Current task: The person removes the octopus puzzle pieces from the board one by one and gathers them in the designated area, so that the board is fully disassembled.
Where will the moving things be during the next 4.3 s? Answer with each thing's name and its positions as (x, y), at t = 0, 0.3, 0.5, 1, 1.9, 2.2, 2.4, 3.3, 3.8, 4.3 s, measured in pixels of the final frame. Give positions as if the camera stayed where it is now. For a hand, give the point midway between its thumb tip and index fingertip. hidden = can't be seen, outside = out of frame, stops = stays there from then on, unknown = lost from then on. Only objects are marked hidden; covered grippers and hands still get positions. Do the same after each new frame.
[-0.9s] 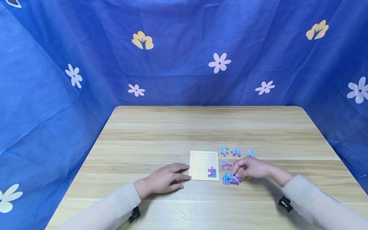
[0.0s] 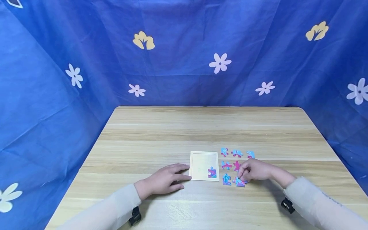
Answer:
blue and pink corner puzzle piece: (212, 173) (212, 173) (212, 173) (212, 173) (212, 173) (212, 173) (212, 173) (213, 172) (217, 169) (228, 169)
right hand: (232, 180) (232, 179) (232, 178) (224, 173) (205, 170) (203, 170) (202, 170) (203, 172) (207, 166) (218, 166)

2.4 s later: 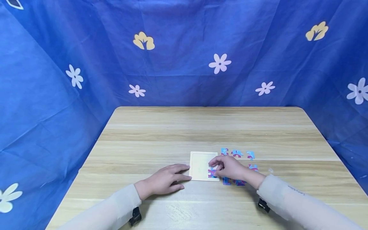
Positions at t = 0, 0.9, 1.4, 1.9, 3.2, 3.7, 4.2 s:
blue and pink corner puzzle piece: (212, 173) (213, 172) (217, 169) (227, 169) (254, 181) (258, 182) hidden
right hand: (202, 171) (203, 172) (207, 167) (218, 167) (244, 179) (248, 180) unknown

